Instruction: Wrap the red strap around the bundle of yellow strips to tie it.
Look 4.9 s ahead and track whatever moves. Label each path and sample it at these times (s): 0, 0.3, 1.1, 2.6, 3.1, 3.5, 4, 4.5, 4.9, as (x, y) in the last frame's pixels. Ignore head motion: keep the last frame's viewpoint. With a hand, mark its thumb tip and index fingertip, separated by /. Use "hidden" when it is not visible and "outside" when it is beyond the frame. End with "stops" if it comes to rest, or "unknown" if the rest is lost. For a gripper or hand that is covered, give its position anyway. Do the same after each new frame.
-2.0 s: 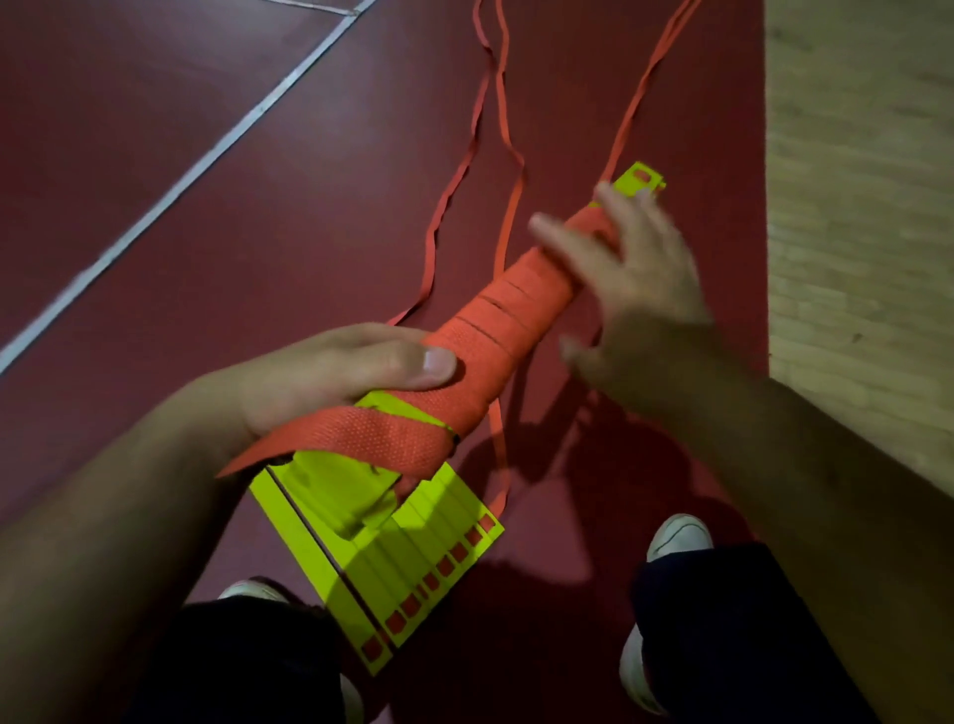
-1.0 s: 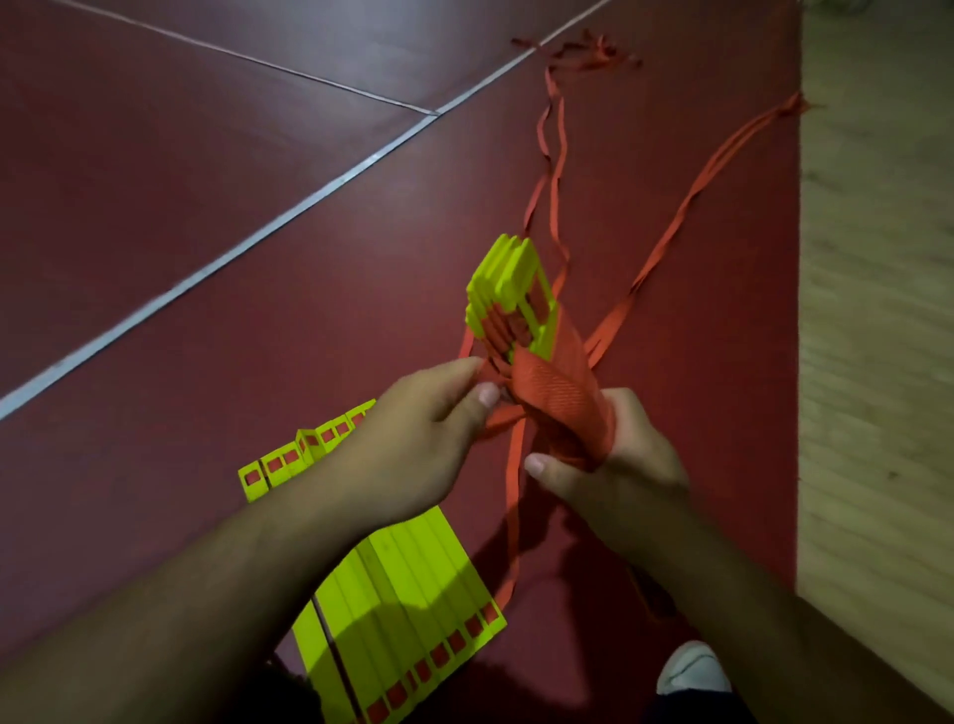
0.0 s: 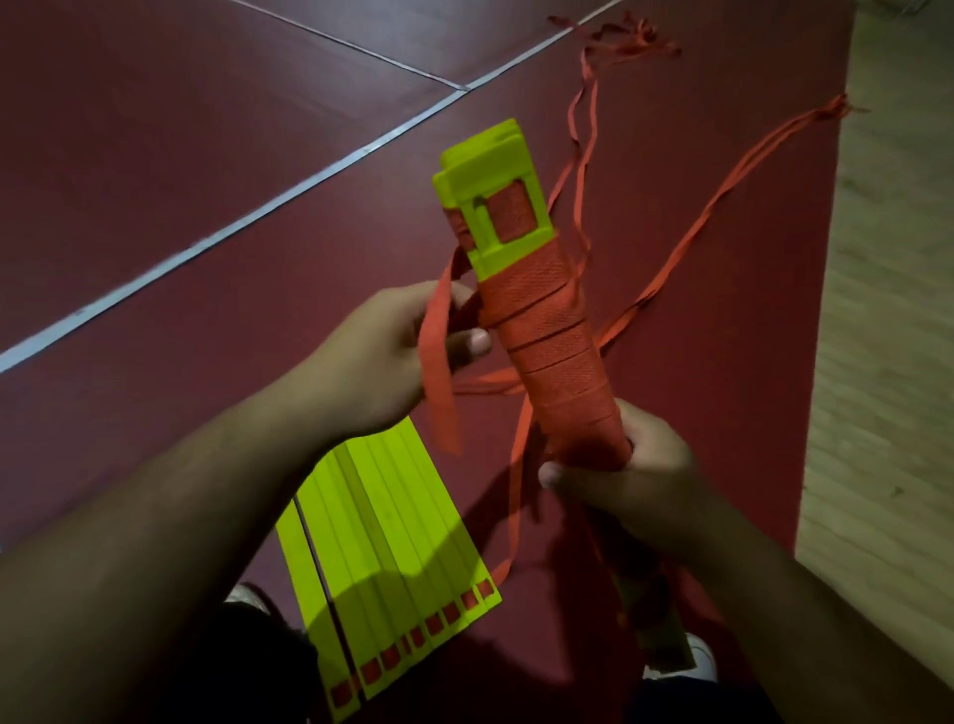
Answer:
bundle of yellow strips: (569, 396) (573, 400) (544, 384) (577, 383) (566, 348) (533, 380) (531, 346) (525, 349) (524, 348)
red strap: (540, 331) (552, 334) (515, 341) (549, 311) (547, 313) (507, 296) (498, 282) (483, 271) (488, 272)
left hand: (487, 334)/(497, 329) (519, 363)/(534, 364) (506, 331)/(494, 345) (468, 332)/(479, 313) (612, 404)/(542, 425) (523, 284)/(509, 374) (498, 272)/(464, 340) (488, 270)/(493, 339) (477, 272)/(471, 328)
right hand: (538, 481)/(561, 449) (524, 454)/(558, 429) (540, 473)/(565, 435) (568, 497)/(573, 469) (555, 442)/(593, 413) (528, 497)/(537, 431) (546, 462)/(584, 440) (530, 478)/(560, 433) (563, 510)/(562, 486)

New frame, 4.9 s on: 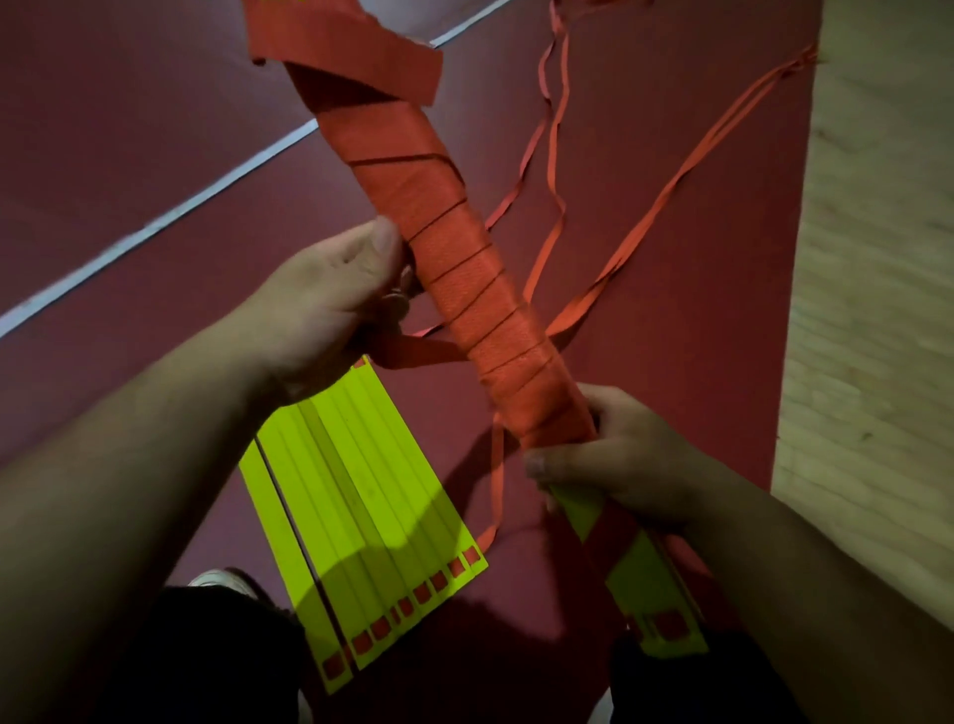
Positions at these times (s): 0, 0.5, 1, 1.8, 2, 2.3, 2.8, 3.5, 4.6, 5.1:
bundle of yellow strips: (477, 306) (496, 294) (464, 300) (465, 282) (444, 298) (453, 308) (416, 278) (427, 259) (394, 264) (396, 255)
red strap: (432, 224) (452, 218) (418, 209) (425, 222) (392, 223) (408, 210) (366, 217) (371, 200) (327, 198) (344, 200)
left hand: (417, 223)/(419, 286) (462, 303)/(460, 320) (437, 225)/(440, 293) (487, 291)/(473, 340) (435, 245)/(428, 310) (412, 225)/(461, 297) (451, 265)/(428, 329) (469, 279)/(448, 323) (442, 259)/(450, 344) (443, 266)/(454, 308)
right hand: (526, 472)/(528, 448) (526, 425)/(555, 407) (492, 481)/(510, 445) (521, 412)/(565, 382) (493, 449)/(523, 395) (486, 494)/(498, 471) (510, 444)/(536, 409) (520, 417)/(556, 368) (527, 478)/(535, 416) (509, 428)/(547, 379)

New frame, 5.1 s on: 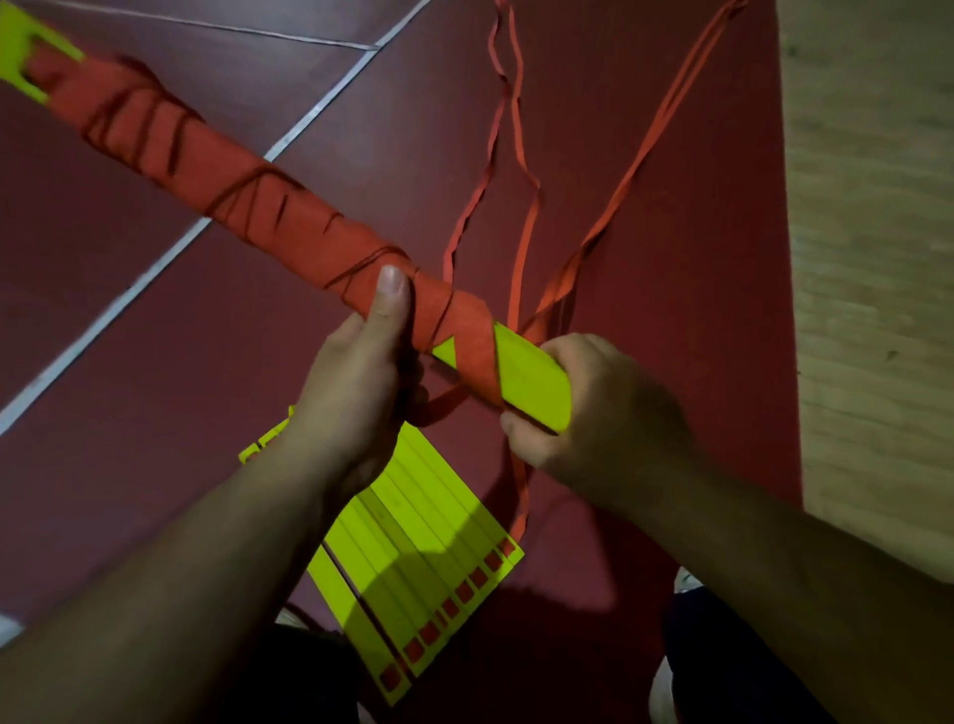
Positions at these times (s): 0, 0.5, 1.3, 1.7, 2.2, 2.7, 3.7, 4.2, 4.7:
bundle of yellow strips: (350, 266) (374, 229) (369, 222) (372, 233) (370, 243) (398, 228) (370, 221) (369, 226) (367, 232)
red strap: (283, 221) (308, 164) (318, 168) (317, 187) (307, 196) (348, 179) (312, 165) (311, 171) (304, 174)
left hand: (396, 268)/(424, 308) (375, 238)/(408, 316) (428, 319)/(410, 304) (377, 346)/(413, 326) (430, 276)/(414, 336) (420, 266)/(429, 333) (413, 304)/(419, 321) (445, 299)/(437, 344) (408, 267)/(404, 326)
right hand: (502, 419)/(533, 362) (508, 427)/(535, 418) (514, 418)/(524, 374) (521, 414)/(535, 365) (494, 421)/(529, 342) (511, 404)/(554, 373) (521, 431)/(545, 397) (516, 416)/(560, 383) (513, 461)/(521, 424)

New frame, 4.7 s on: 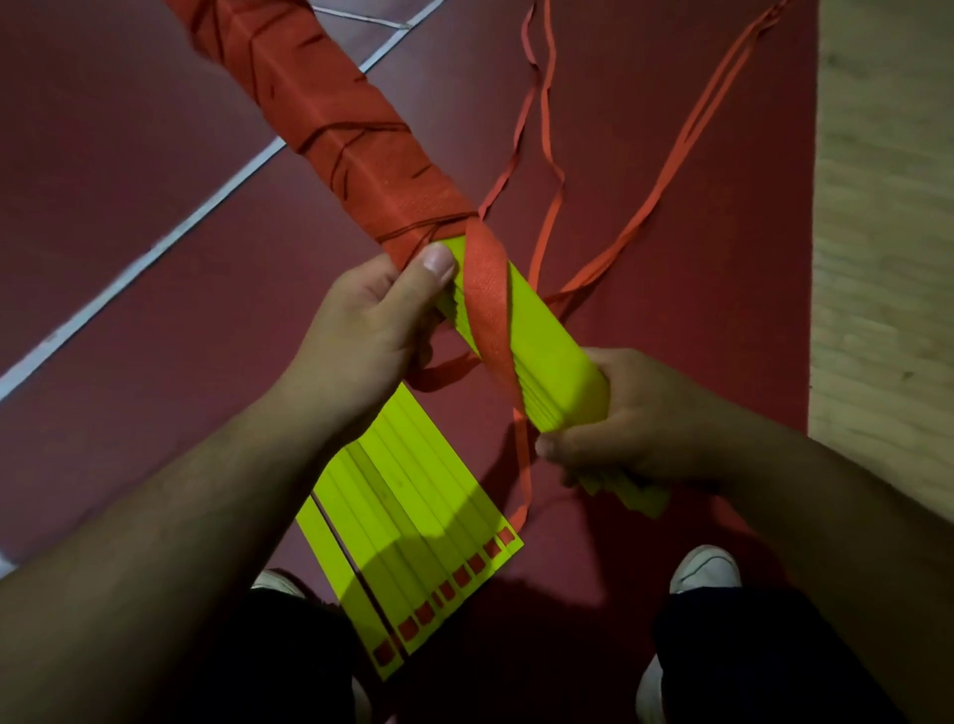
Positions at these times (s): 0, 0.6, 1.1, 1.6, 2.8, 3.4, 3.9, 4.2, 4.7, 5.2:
bundle of yellow strips: (410, 206) (366, 225) (398, 201) (405, 212) (384, 231) (394, 231) (438, 225) (433, 220) (429, 228) (438, 216)
red strap: (355, 142) (290, 159) (342, 141) (347, 154) (305, 161) (323, 172) (400, 164) (389, 159) (395, 167) (400, 158)
left hand: (449, 243)/(437, 303) (413, 215)/(409, 310) (408, 222)/(419, 319) (437, 240)/(443, 320) (467, 250)/(459, 325) (473, 274)/(442, 348) (453, 258)/(446, 303) (483, 254)/(464, 330) (491, 284)/(470, 305) (491, 261)/(461, 336)
right hand: (534, 446)/(544, 410) (516, 417)/(551, 344) (537, 398)/(559, 370) (545, 447)/(548, 405) (526, 408)/(539, 353) (536, 415)/(569, 380) (520, 463)/(520, 425) (526, 411)/(555, 372) (513, 472)/(503, 432) (494, 401)/(538, 374)

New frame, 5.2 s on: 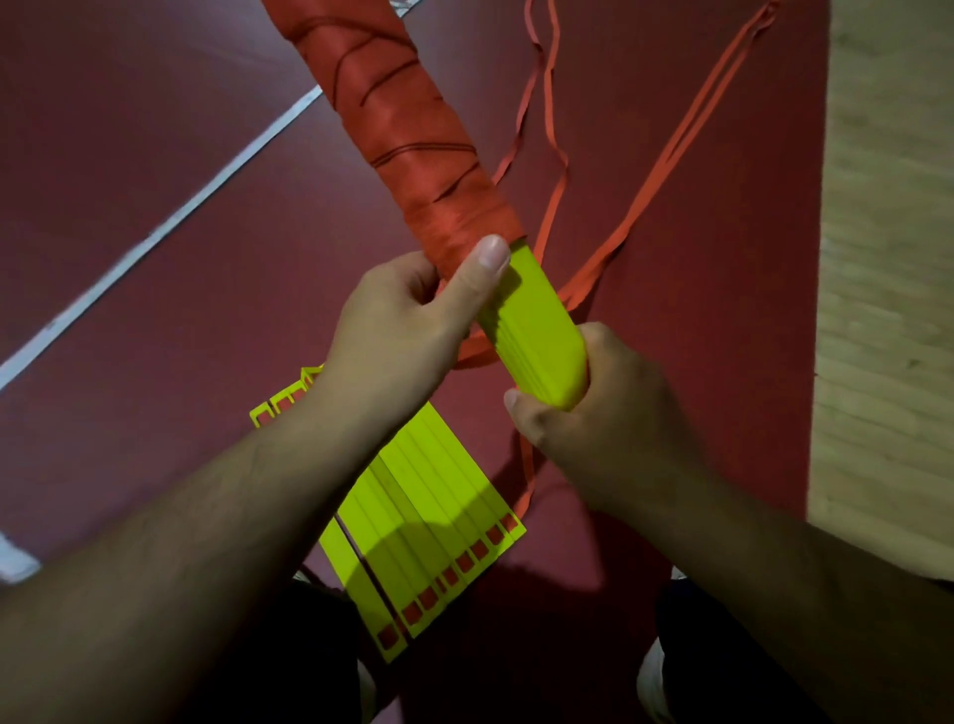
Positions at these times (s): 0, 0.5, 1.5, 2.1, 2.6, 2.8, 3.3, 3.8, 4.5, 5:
bundle of yellow strips: (444, 194) (455, 181) (432, 202) (444, 195) (418, 209) (440, 195) (415, 209) (445, 194) (575, 292) (656, 326)
red strap: (405, 131) (421, 116) (381, 140) (399, 136) (374, 146) (403, 137) (362, 150) (407, 135) (588, 226) (679, 254)
left hand: (500, 239)/(467, 319) (489, 223)/(465, 295) (496, 227)/(488, 306) (490, 236)/(442, 304) (484, 240)/(472, 292) (489, 242)/(486, 281) (477, 244)/(459, 296) (480, 218)/(466, 312) (575, 436)/(547, 435) (621, 487)/(566, 482)
right hand: (502, 386)/(546, 359) (512, 404)/(546, 387) (515, 379)/(564, 336) (527, 398)/(560, 371) (492, 415)/(525, 375) (514, 421)/(520, 389) (499, 396)/(539, 331) (509, 388)/(552, 379) (628, 210)/(600, 273) (652, 214)/(627, 267)

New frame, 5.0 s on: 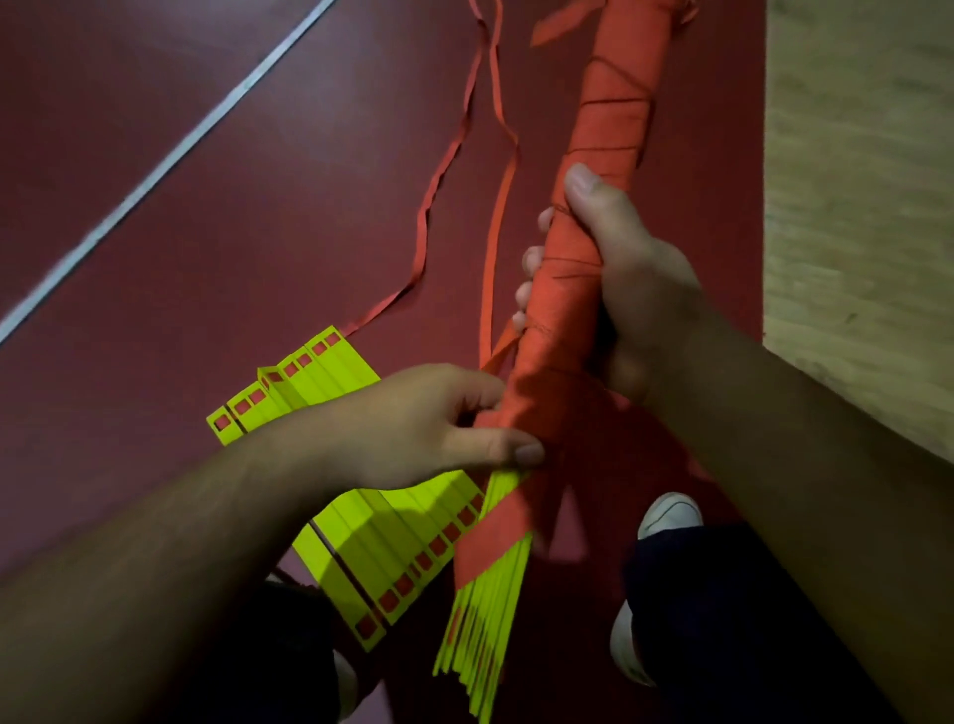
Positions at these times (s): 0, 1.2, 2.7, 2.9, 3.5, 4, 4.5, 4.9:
bundle of yellow strips: (569, 291) (547, 300) (549, 283) (548, 290) (555, 283) (566, 291) (570, 279) (570, 289)
red strap: (584, 216) (573, 218) (574, 211) (558, 225) (580, 202) (607, 189) (616, 200) (602, 177)
left hand: (544, 451)/(500, 453) (546, 466)/(458, 452) (552, 488)/(480, 438) (547, 468)/(523, 453) (552, 471)/(501, 434) (542, 447)/(485, 437) (573, 429)/(491, 428) (565, 425)/(531, 451)
right hand: (557, 178)/(540, 235) (496, 248)/(521, 272) (513, 239)/(539, 247) (547, 203)/(516, 227) (518, 216)/(534, 246) (536, 221)/(540, 216) (548, 224)/(560, 234) (558, 192)/(529, 209)

